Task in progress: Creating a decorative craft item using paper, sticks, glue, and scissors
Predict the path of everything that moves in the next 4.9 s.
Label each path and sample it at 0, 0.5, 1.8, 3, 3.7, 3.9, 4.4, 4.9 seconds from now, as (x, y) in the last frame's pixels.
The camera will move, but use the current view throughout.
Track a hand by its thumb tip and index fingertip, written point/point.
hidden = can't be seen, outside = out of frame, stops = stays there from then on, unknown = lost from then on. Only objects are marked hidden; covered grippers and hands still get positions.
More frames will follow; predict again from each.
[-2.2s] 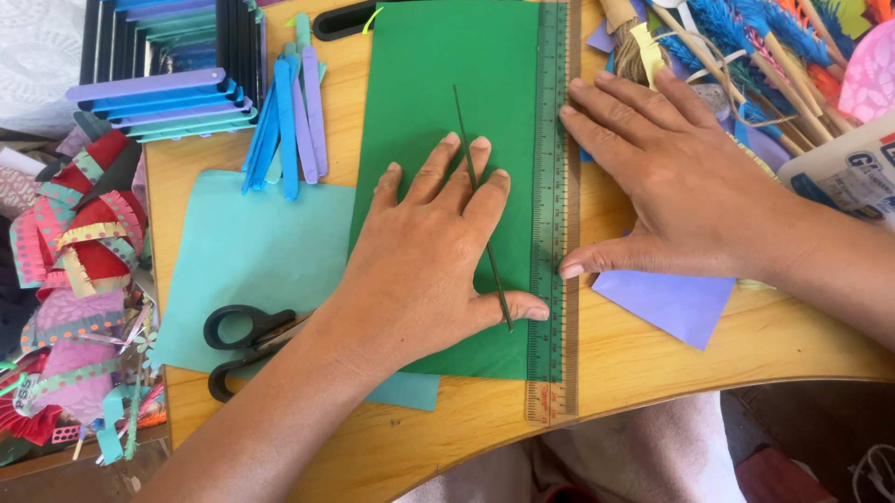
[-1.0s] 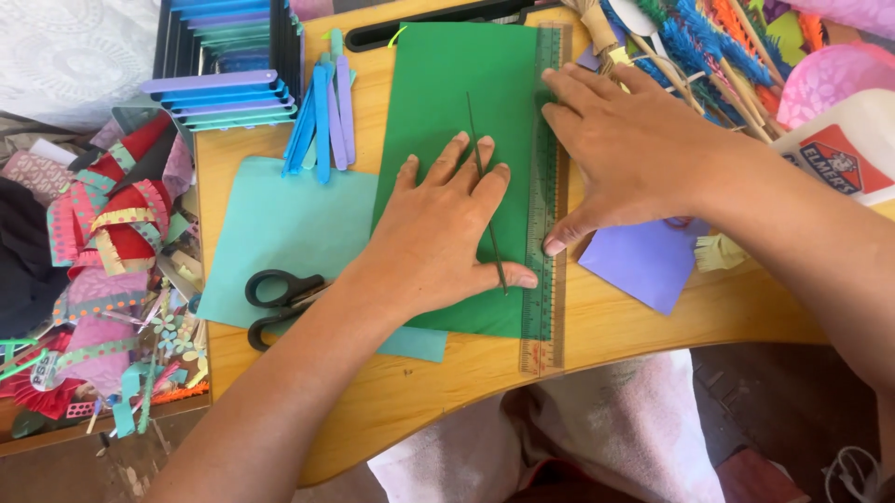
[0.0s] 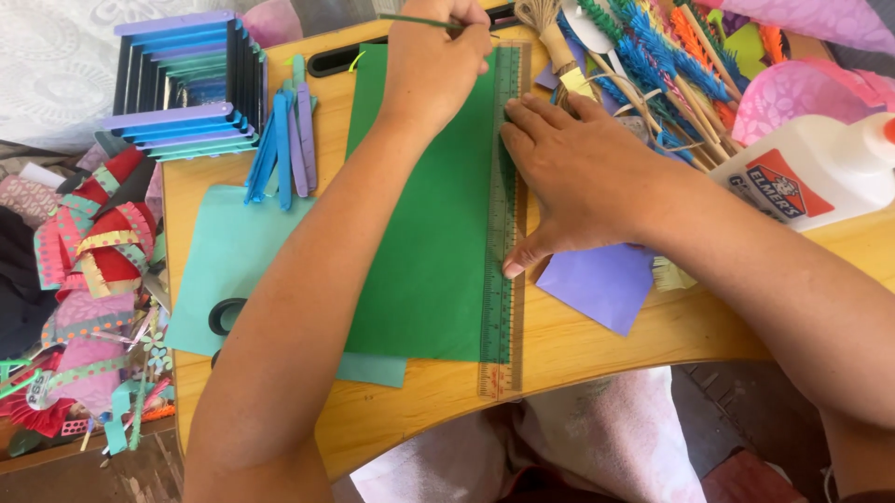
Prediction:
thin dark green pen: (434, 24) (448, 42) (495, 30) (506, 15) (449, 20) (432, 22) (470, 125) (461, 270)
left hand: (474, 39)/(486, 44) (474, 52)/(485, 58) (500, 61)/(490, 66) (511, 36)/(490, 41) outside/(482, 6) (486, 40)/(484, 56) (486, 99)/(482, 110) (475, 205)/(480, 222)

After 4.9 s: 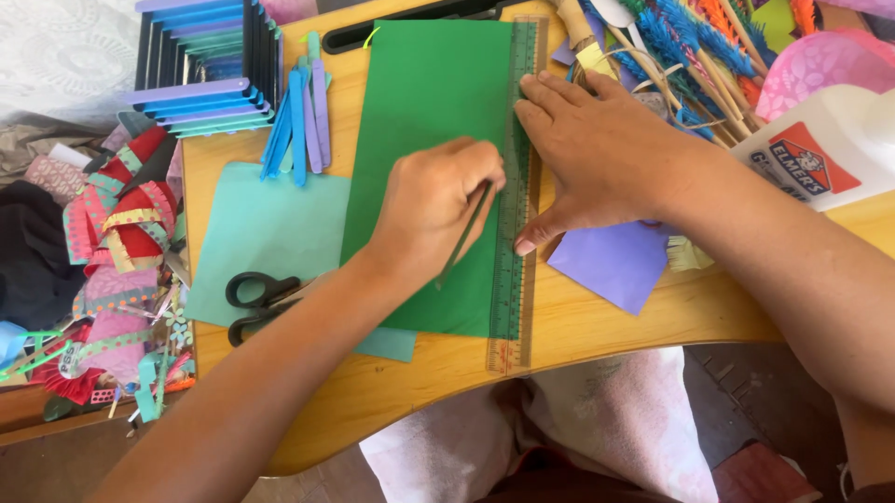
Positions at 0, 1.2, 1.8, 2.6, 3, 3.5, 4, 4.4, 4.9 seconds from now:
green paper sheet: (436, 176) (436, 176) (436, 176) (425, 167) (458, 43) (492, 48) (495, 75) (499, 75) outside
transparent ruler: (519, 194) (525, 194) (550, 229) stops
thin dark green pen: (468, 231) (374, 286) (535, 165) (535, 165) hidden hidden hidden hidden hidden
left hand: (485, 176)/(490, 193) (452, 319)/(450, 289) (434, 130)/(417, 99) (375, 102)/(378, 82) (318, 14)/outside (261, 281)/(268, 248) (250, 319)/(277, 288) (251, 317)/(244, 316) (253, 329)/(249, 299)
right hand: (524, 257)/(518, 103) (540, 253)/(520, 103) (596, 139)/(646, 148) (534, 204)/(518, 156) (557, 150)/(609, 132) (569, 127)/(577, 87) (558, 136)/(560, 85) (577, 157)/(603, 42) (630, 116)/outside

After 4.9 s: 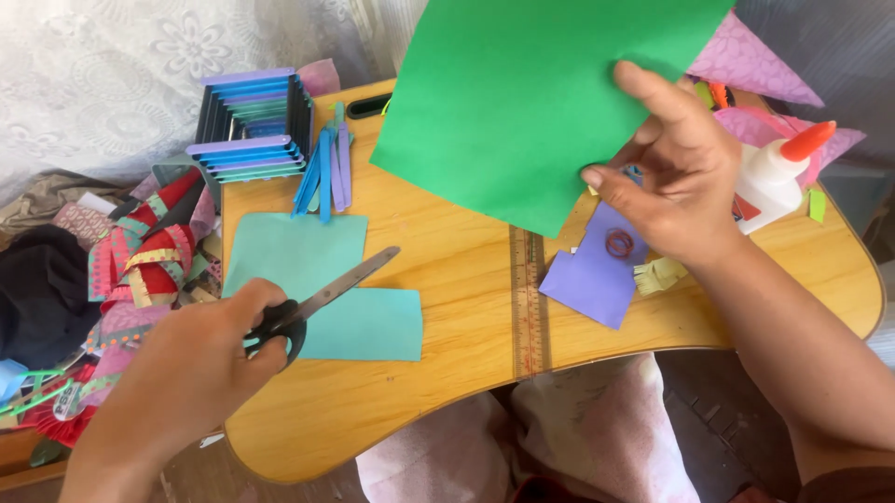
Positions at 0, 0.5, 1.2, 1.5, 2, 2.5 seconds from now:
green paper sheet: (538, 77) (579, 41) (567, 55) (563, 55) (558, 57) (552, 58)
black-handled scissors: (308, 307) (475, 295) (514, 255) (513, 252) (508, 254) (502, 255)
left hand: (277, 346)/(274, 320) (455, 348)/(447, 319) (492, 310)/(492, 273) (491, 308)/(490, 273) (481, 309)/(494, 269) (477, 305)/(492, 271)
right hand: (584, 169)/(632, 67) (629, 138)/(723, 21) (620, 153)/(705, 36) (619, 154)/(700, 35) (614, 156)/(688, 35) (609, 157)/(682, 37)

